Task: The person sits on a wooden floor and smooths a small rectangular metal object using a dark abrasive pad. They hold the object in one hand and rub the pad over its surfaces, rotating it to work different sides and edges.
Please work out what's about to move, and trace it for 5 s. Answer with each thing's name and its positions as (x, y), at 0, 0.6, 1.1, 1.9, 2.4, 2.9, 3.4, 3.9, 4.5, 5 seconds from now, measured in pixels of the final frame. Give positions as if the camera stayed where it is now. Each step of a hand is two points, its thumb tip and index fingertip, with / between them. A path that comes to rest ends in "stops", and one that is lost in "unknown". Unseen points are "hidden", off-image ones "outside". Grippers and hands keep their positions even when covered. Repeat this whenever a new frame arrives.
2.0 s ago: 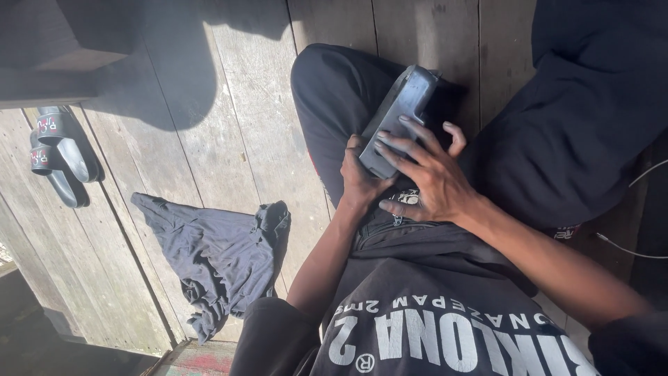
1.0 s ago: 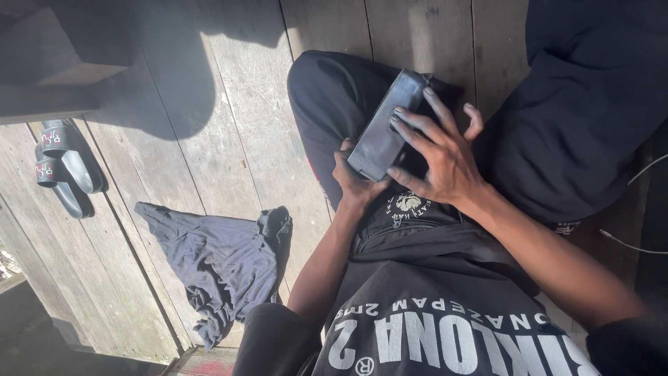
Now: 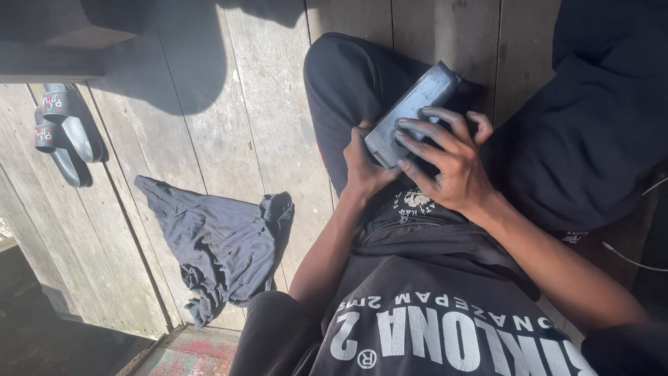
grey rectangular metal cover: (411, 115) (399, 161) (397, 170) (414, 156) (407, 149) (411, 153) (403, 151) (402, 159) stops
left hand: (412, 160)/(377, 138) (408, 197)/(391, 152) (407, 209)/(395, 163) (430, 186)/(398, 150) (419, 178)/(392, 144) (422, 177)/(394, 144) (409, 181)/(388, 144) (391, 194)/(395, 151) (389, 190)/(400, 145) (393, 191)/(405, 146)
right hand: (397, 163)/(394, 143) (401, 219)/(392, 168) (408, 235)/(395, 188) (401, 194)/(400, 155) (402, 201)/(401, 170) (397, 189)/(391, 151) (416, 222)/(396, 179) (405, 225)/(389, 179) (401, 219)/(391, 162) (403, 221)/(392, 172)

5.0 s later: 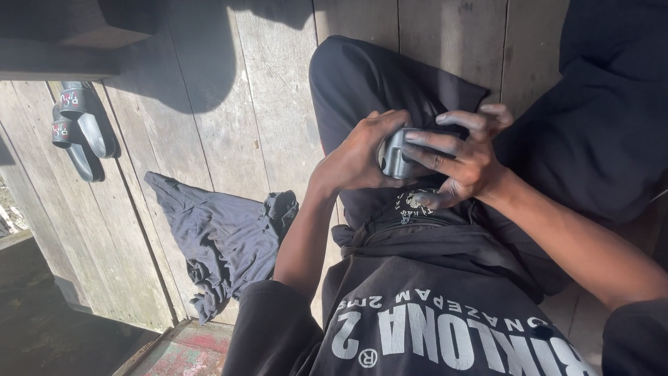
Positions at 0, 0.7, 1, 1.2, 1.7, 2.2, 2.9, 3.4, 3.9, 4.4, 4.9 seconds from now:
left hand: (404, 184)/(417, 138) (407, 184)/(416, 139) (404, 183)/(416, 138) (405, 185)/(419, 139) (409, 183)/(421, 137) (414, 183)/(417, 137) (419, 193)/(419, 148) (421, 192)/(419, 146) (412, 193)/(416, 146) stops
right hand: (413, 213)/(404, 164) (420, 206)/(410, 162) (421, 209)/(411, 165) (419, 205)/(411, 160) (421, 195)/(412, 165) (412, 165)/(420, 148) (422, 143)/(425, 135) (415, 147)/(426, 144) (408, 155)/(422, 143) (408, 160)/(420, 140) (407, 161)/(422, 144)

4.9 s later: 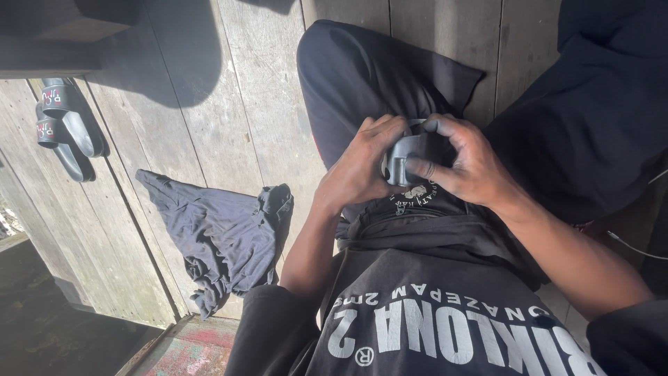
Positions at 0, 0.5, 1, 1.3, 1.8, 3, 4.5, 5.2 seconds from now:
left hand: (408, 193)/(413, 146) (410, 191)/(412, 142) (408, 194)/(415, 147) (406, 196)/(421, 150) (411, 196)/(421, 145) (421, 195)/(421, 138) (426, 184)/(416, 127) (431, 190)/(420, 134)
right hand: (402, 165)/(417, 146) (405, 157)/(426, 147) (408, 150)/(429, 132) (409, 150)/(420, 146) (418, 145)/(425, 156) (429, 126)/(427, 142) (427, 119)/(421, 129) (415, 153)/(420, 133)

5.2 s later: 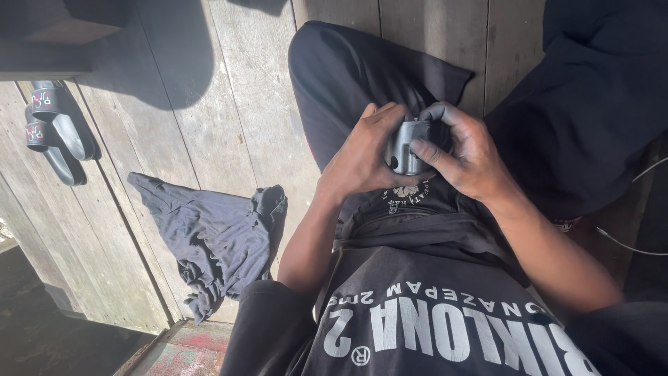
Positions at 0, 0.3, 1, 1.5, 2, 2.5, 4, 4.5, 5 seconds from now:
grey rectangular metal cover: (410, 145) (415, 145) (415, 146) (418, 141) (416, 139) (416, 141) (422, 135) (415, 129) (408, 135)
left hand: (427, 186)/(416, 131) (431, 185)/(419, 130) (426, 182)/(415, 131) (433, 178)/(420, 128) (429, 175)/(417, 127) (427, 174)/(417, 125) (435, 179)/(423, 97) outside outside
right hand: (411, 150)/(415, 130) (412, 155)/(420, 129) (415, 161)/(417, 131) (415, 152)/(420, 124) (414, 145)/(418, 119) (416, 158)/(418, 126) (436, 121)/(436, 128) (443, 113)/(441, 124) (431, 123)/(430, 130)

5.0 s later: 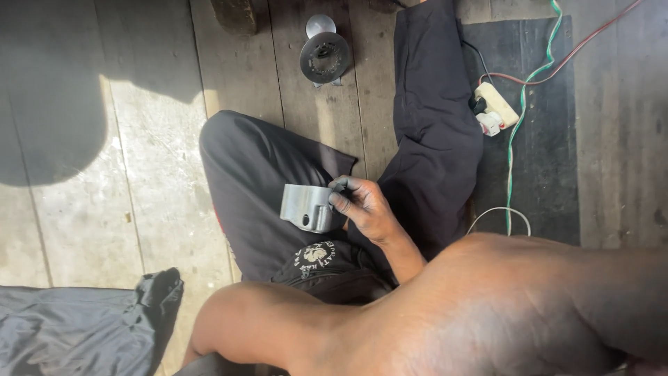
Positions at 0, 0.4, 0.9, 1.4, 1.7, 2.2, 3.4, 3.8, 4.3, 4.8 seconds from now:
grey rectangular metal cover: (309, 207) (301, 209) (299, 209) (315, 206) (313, 208) (314, 210) (321, 205) (326, 213) (327, 213) (329, 208)
left hand: outside/(537, 285) outside/(537, 269) outside/(482, 245) (332, 246)/(318, 170) (333, 226)/(313, 179) (342, 230)/(316, 177) (338, 230)/(318, 183) (340, 237)/(324, 189) (332, 232)/(325, 195) (333, 232)/(325, 193)
right hand: (327, 197)/(327, 203) (320, 195)/(320, 203) (321, 196)/(320, 197) (314, 192)/(312, 195) (313, 194)/(313, 195) (317, 192)/(312, 187) (323, 190)/(328, 197) (320, 199)/(327, 208) (326, 202)/(334, 213) (322, 197)/(339, 208)

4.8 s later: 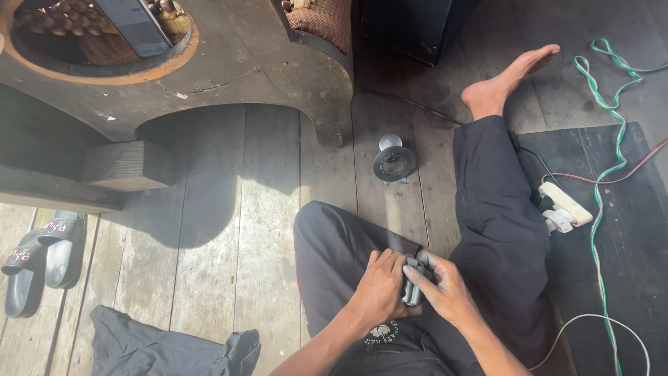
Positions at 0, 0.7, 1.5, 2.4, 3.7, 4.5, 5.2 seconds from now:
grey rectangular metal cover: (413, 282) (414, 289) (410, 298) (420, 300) (421, 296) (412, 297) (410, 298)
left hand: (416, 308)/(409, 268) (417, 319)/(416, 259) (412, 329)/(416, 269) (417, 324)/(422, 272) (424, 321)/(424, 272) (417, 312)/(416, 272) (419, 306)/(417, 269)
right hand: (408, 270)/(423, 283) (416, 281)/(419, 290) (417, 295)/(418, 301) (421, 292)/(433, 303) (430, 298)/(434, 295) (424, 299)/(428, 296) (415, 299)/(427, 301)

